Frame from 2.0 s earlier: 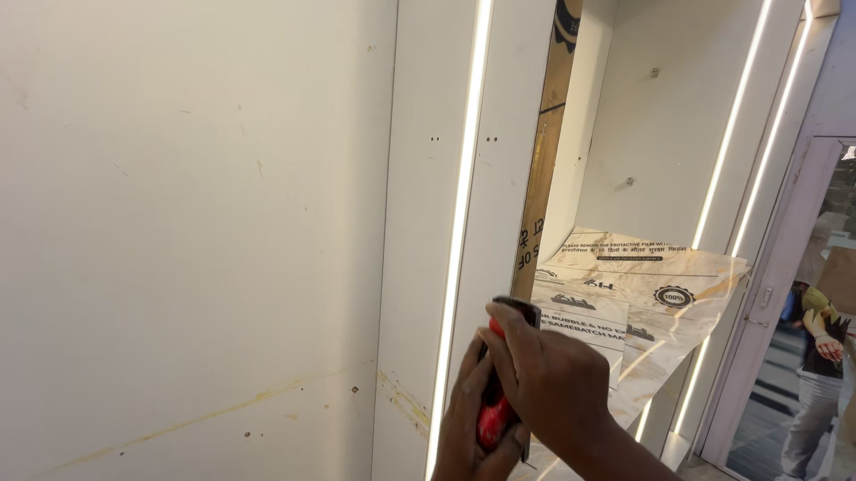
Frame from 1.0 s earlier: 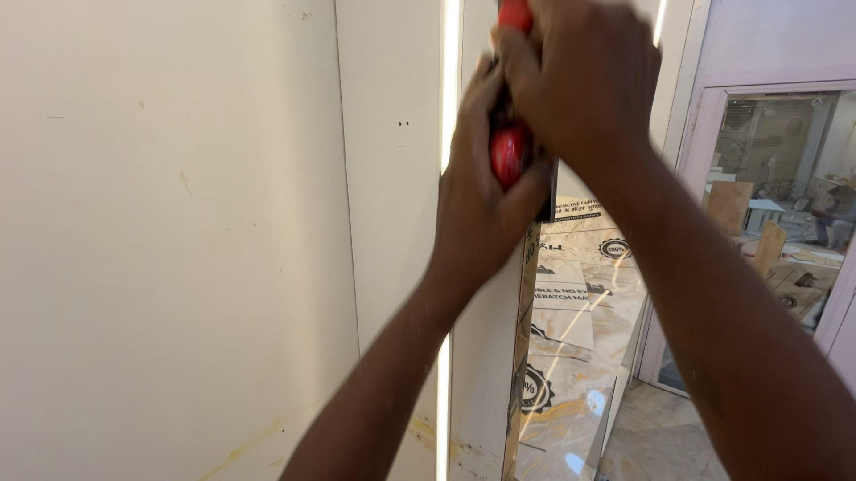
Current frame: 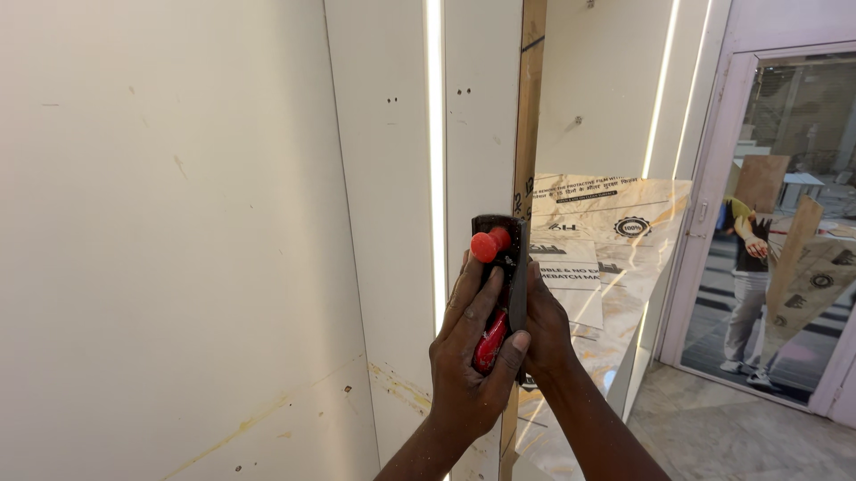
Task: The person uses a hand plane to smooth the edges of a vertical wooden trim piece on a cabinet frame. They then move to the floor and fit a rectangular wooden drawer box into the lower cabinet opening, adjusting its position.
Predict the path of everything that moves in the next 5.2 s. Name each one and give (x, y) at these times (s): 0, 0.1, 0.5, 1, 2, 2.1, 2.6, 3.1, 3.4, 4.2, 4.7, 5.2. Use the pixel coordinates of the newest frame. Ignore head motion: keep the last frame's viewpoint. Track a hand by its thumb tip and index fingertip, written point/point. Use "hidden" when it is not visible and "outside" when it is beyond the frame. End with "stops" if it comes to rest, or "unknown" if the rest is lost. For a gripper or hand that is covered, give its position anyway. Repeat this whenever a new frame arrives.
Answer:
black hand plane with red knob and handle: (500, 297) (505, 267) (536, 5) (531, 236) (514, 163) (537, 35) (531, 121) (510, 34) (508, 115) (499, 259) (494, 336) (520, 180)
left hand: (519, 327)/(493, 265) (522, 304)/(496, 241) (567, 15)/outside (551, 272)/(514, 198) (528, 184)/(509, 112) (552, 51)/outside (537, 148)/(517, 82) (522, 55)/(506, 36) (516, 129)/(506, 111) unknown
right hand: (540, 267)/(500, 257) (539, 268)/(501, 254) (532, 262)/(497, 251) (582, 90)/(558, 39) (516, 251)/(531, 141) (512, 166)/outside (512, 209)/(538, 96) (524, 103)/(531, 34) (531, 157)/(525, 106) unknown

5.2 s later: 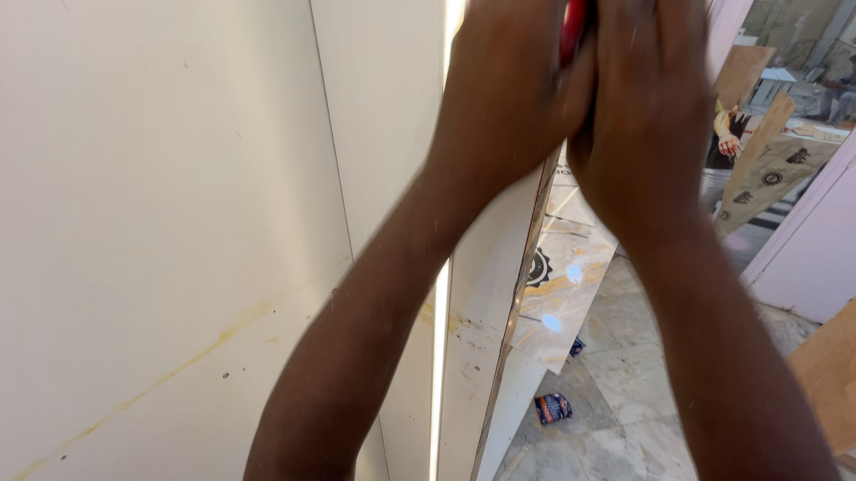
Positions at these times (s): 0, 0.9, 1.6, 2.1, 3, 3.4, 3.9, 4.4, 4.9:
black hand plane with red knob and handle: (575, 27) hidden (554, 181) (555, 79) outside (525, 210) (565, 75) outside outside
right hand: (592, 75)/(598, 25) (562, 77)/(581, 37) (511, 226)/(534, 196) (528, 120)/(544, 87) outside (506, 231)/(516, 210) (532, 111)/(543, 85) outside outside

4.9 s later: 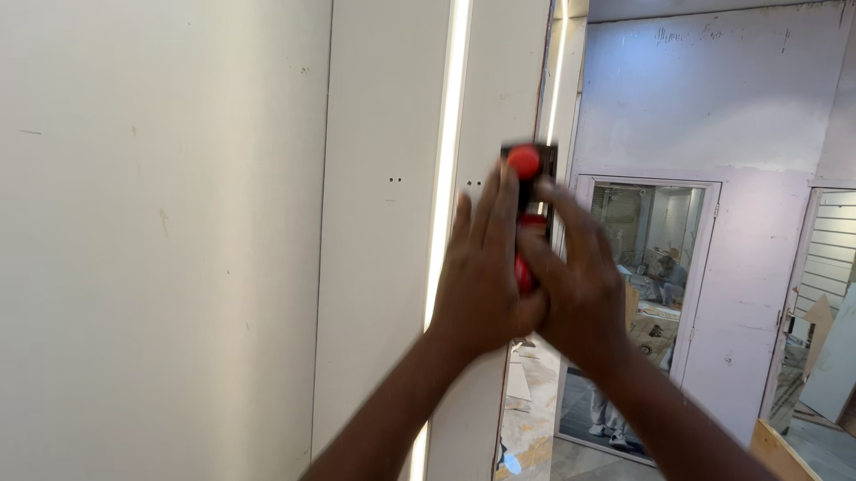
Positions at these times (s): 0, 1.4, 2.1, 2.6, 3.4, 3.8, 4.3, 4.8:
black hand plane with red knob and handle: (530, 224) (679, 279) outside outside (610, 466) (606, 426) (592, 368) (582, 328)
left hand: (538, 272)/(502, 167) (678, 295)/(661, 276) outside outside (595, 451)/(585, 451) (605, 416)/(594, 417) unknown
right hand: (514, 244)/(518, 221) (628, 270)/(649, 258) outside outside (632, 455)/(613, 462) (626, 417)/(610, 430) unknown

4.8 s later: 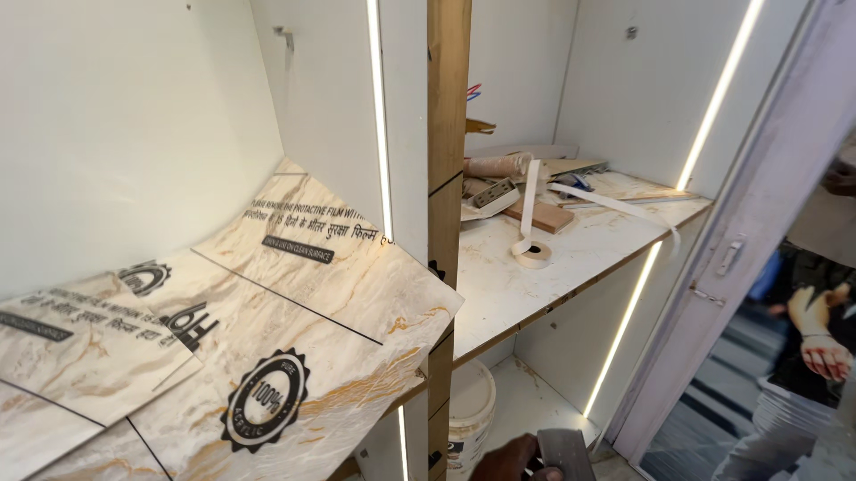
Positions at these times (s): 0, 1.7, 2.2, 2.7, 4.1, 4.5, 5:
black hand plane with red knob and handle: (564, 461) hidden hidden hidden (551, 127) (568, 117) outside
left hand: (552, 462)/(547, 451) (513, 285)/(534, 252) (512, 115)/(528, 54) outside (559, 153)/(593, 76) (583, 190)/(606, 117) (587, 10)/outside

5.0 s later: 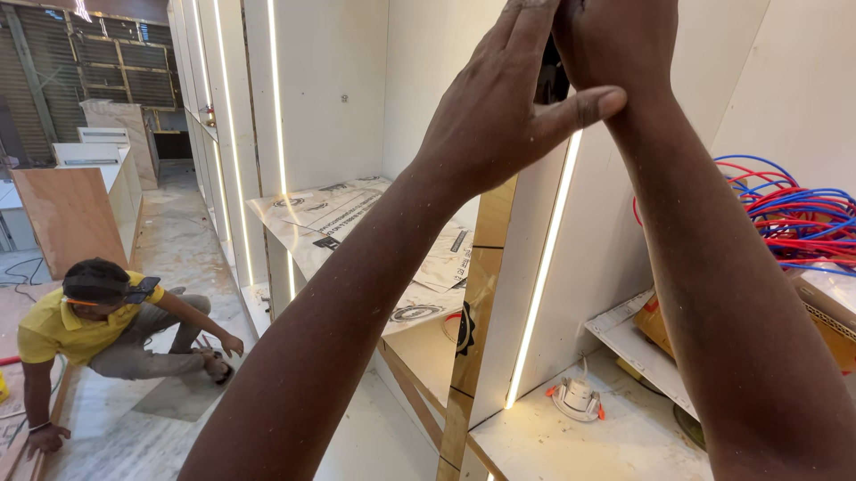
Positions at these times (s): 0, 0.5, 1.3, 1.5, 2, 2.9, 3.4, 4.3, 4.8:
black hand plane with red knob and handle: (554, 47) (520, 239) (523, 267) (555, 92) (503, 350) (524, 224) (509, 304) (520, 262) (562, 61)
left hand: (611, 124)/outside (548, 363)/(505, 251) (553, 383)/(508, 268) (585, 221)/(539, 98) (539, 447)/(492, 348) (541, 328)/(492, 231) (536, 388)/(484, 294) (542, 354)/(492, 255) (597, 130)/(554, 43)
right hand: (552, 11)/outside (502, 236)/(510, 172) (504, 267)/(515, 211) (535, 103)/(548, 42) (480, 345)/(486, 296) (502, 247)/(516, 195) (490, 306)/(496, 255) (494, 278)/(508, 217) (543, 68)/(561, 26)

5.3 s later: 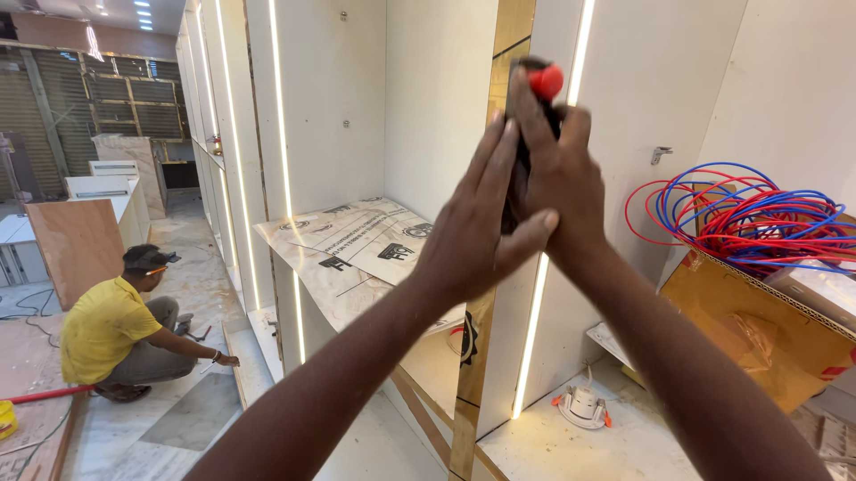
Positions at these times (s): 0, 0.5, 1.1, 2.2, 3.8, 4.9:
black hand plane with red knob and handle: (530, 147) (529, 185) (559, 13) (541, 94) (536, 168) (470, 367)
left hand: (550, 222)/(503, 128) (557, 254)/(504, 155) (591, 20)/outside (566, 137)/(519, 48) (480, 242)/(468, 194) (451, 425)/(452, 377)
right hand: (508, 146)/(520, 75) (503, 176)/(517, 105) (542, 0)/(550, 15) unknown

